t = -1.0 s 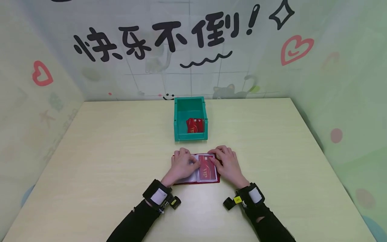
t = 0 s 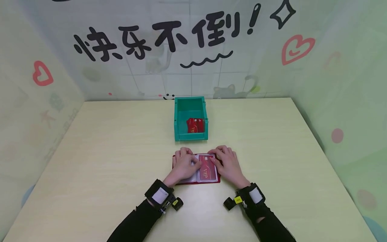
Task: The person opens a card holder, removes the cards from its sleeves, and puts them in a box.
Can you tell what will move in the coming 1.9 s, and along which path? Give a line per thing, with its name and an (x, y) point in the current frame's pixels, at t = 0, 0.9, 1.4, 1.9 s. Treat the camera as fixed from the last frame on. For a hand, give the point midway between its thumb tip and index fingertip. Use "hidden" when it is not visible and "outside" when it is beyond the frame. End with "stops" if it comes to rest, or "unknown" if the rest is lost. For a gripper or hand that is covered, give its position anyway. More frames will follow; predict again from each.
red VIP card: (207, 168) (198, 168) (187, 150) (192, 122)
left hand: (198, 163) (189, 162) (182, 141) (188, 118)

